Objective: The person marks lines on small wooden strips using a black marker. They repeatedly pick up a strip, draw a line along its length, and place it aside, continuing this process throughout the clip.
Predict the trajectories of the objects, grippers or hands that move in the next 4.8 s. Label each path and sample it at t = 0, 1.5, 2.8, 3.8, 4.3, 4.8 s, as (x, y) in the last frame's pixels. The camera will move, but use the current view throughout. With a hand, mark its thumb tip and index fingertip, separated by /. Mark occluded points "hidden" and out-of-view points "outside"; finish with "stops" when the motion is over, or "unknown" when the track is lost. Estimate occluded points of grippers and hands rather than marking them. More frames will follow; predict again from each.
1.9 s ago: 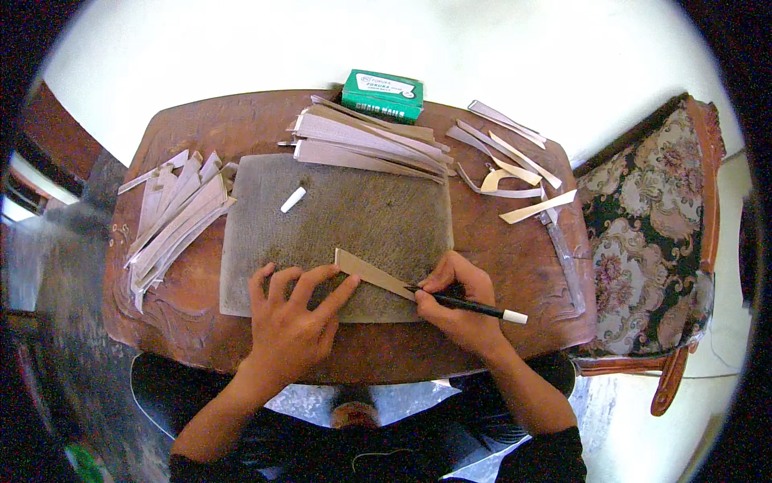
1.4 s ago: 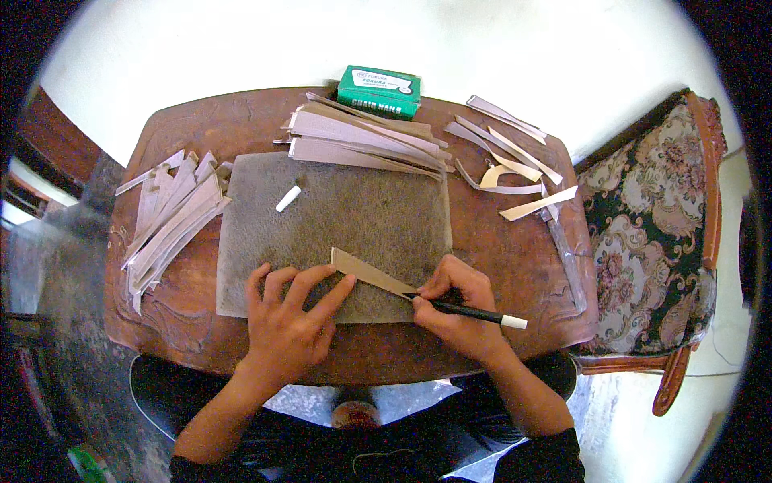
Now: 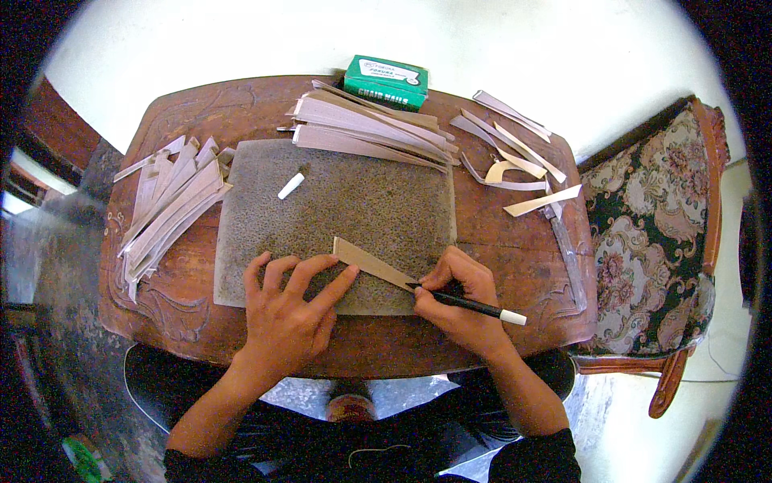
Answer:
long tan strip with flared ends: (399, 279) (379, 270) stops

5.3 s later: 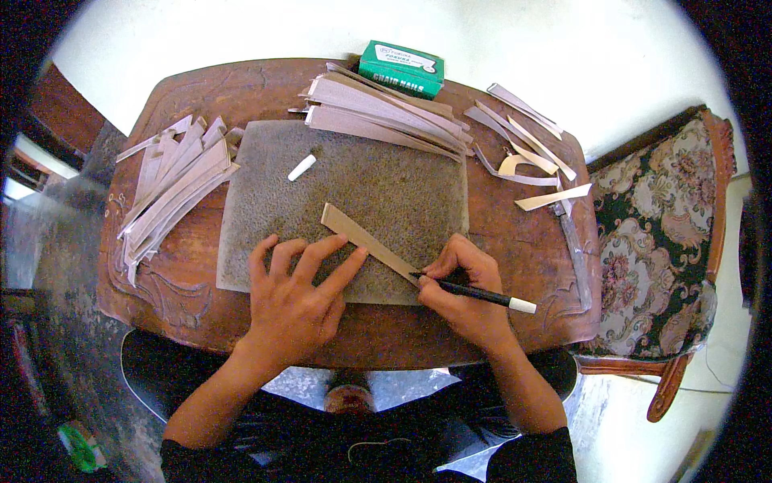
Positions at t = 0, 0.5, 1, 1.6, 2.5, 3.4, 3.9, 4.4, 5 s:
black marker with white end: (474, 292) (494, 290) (484, 292) (481, 292) (481, 293) (496, 287) (474, 286) stops
long tan strip with flared ends: (387, 256) (387, 257) (385, 257) (387, 256) hidden (378, 247) (372, 242) stops
left hand: (332, 293)/(363, 251) (331, 293)/(358, 250) (372, 317)/(389, 276) (366, 314)/(389, 275) unknown
right hand: (422, 281)/(442, 277) (437, 283)/(457, 279) (431, 284)/(448, 279) (430, 285)/(449, 282) (430, 286)/(448, 283) (439, 279)/(457, 271) (424, 272)/(441, 268) stops

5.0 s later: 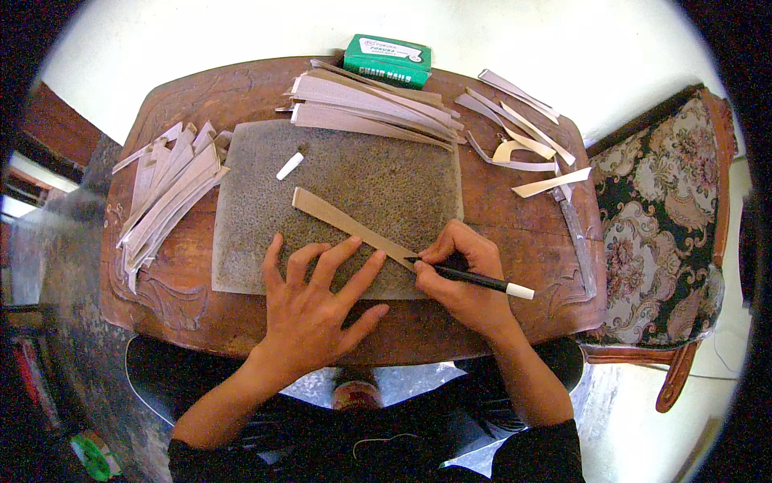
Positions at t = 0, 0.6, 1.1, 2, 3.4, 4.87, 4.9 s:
black marker with white end: (470, 278) (471, 277) (490, 279) (481, 277) (481, 275) (490, 272) (490, 271)
right hand: (417, 268)/(436, 260) (420, 265)/(437, 262) (430, 269)/(445, 257) (424, 271)/(445, 264) (427, 269)/(444, 264) (433, 264)/(451, 259) (434, 264)/(453, 259)

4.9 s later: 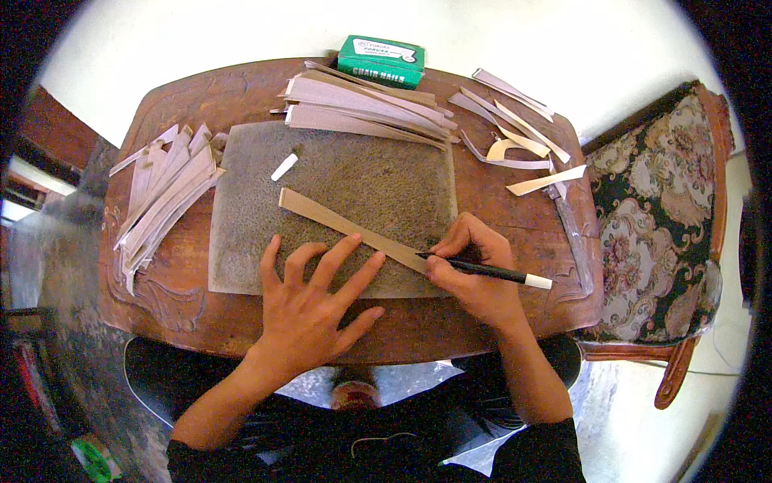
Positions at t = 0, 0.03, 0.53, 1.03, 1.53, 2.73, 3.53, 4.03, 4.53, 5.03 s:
black marker with white end: (485, 270) (485, 269) (479, 264) (477, 268) (476, 268) (487, 265) (485, 267) (485, 268) (515, 245) (426, 202)
left hand: (373, 312)/(377, 258) (373, 312)/(377, 258) (375, 314)/(378, 253) (375, 314)/(376, 255) (373, 315)/(376, 256) (386, 321)/(391, 261) (386, 322)/(392, 265) (388, 322)/(395, 264) (389, 321)/(395, 266) (298, 236)/(316, 200)
right hand: (428, 263)/(446, 258) (429, 262)/(447, 258) (421, 261)/(437, 251) (423, 264)/(441, 259) (422, 263)/(441, 256) (430, 263)/(447, 258) (435, 268)/(449, 263) (433, 267)/(450, 260) (458, 232)/(470, 241) (430, 234)/(432, 207)

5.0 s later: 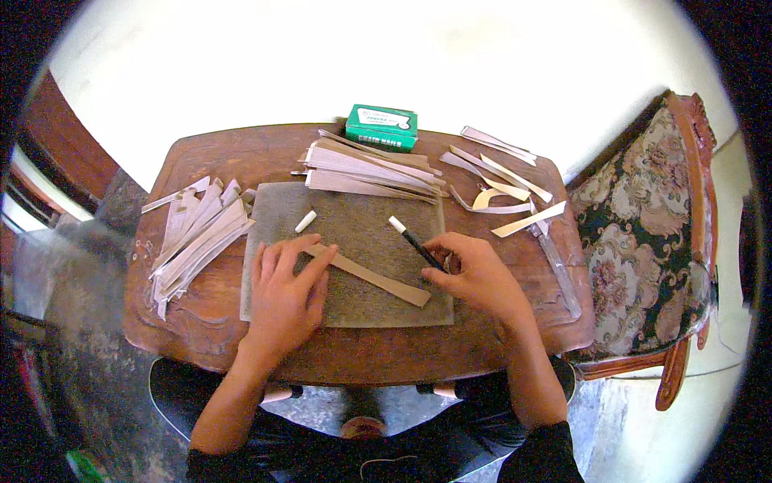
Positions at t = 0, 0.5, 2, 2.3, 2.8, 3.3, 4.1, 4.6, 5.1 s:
black marker with white end: (421, 249) (404, 268) stops
long tan strip with flared ends: (365, 274) (366, 274) (377, 170) (379, 170) (393, 166) (375, 165) stops
pale tapered strip with grey back: (517, 178) (517, 178) (517, 178) (517, 178) (517, 178) (510, 174) (515, 168) (446, 229) (381, 298)
left hand: (317, 278)/(332, 249) (308, 271)/(323, 244) (325, 171)/(330, 160) (330, 173)/(332, 162) (396, 187)/(405, 174) (476, 168)/(481, 161) (475, 158)/(482, 152) (376, 227)/(386, 203) (328, 295)/(341, 270)
right hand: (426, 275)/(427, 252) (417, 290)/(416, 269) (429, 188)/(428, 177) (425, 189)/(424, 178) (469, 227)/(470, 209) (527, 192)/(529, 183) (545, 190)/(541, 180) (498, 236)/(490, 226) (421, 322)/(423, 301)

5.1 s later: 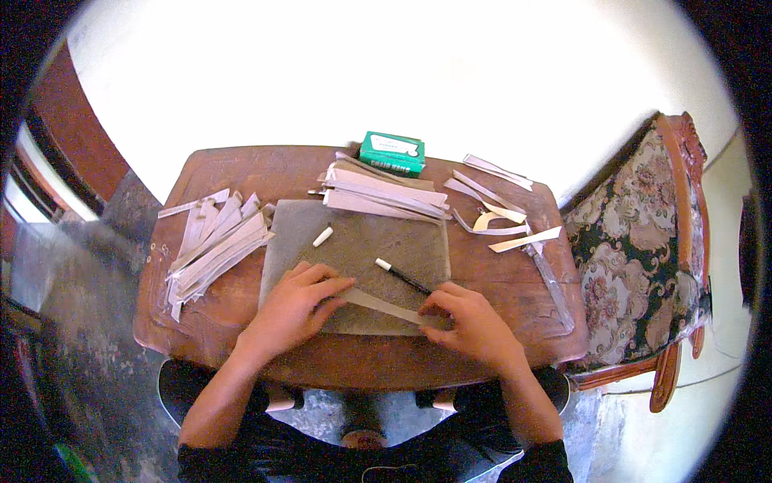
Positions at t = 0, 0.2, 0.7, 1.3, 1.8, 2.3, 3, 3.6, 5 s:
black marker with white end: (410, 281) (410, 281) (413, 282) (431, 246) (417, 302) (419, 308) (413, 305) (417, 304) (419, 308)
pale tapered strip with grey back: (388, 308) (398, 310) (398, 311) (409, 314) (391, 309) (371, 301) stops
left hand: (338, 305)/(351, 283) (346, 303)/(357, 281) (338, 313)/(343, 294) (350, 324)/(358, 305) stops
right hand: (425, 331)/(427, 312) (431, 332)/(434, 316) (429, 298)/(431, 281) (419, 267)/(424, 251) (378, 306)/(385, 296) (379, 306)/(392, 302) stops

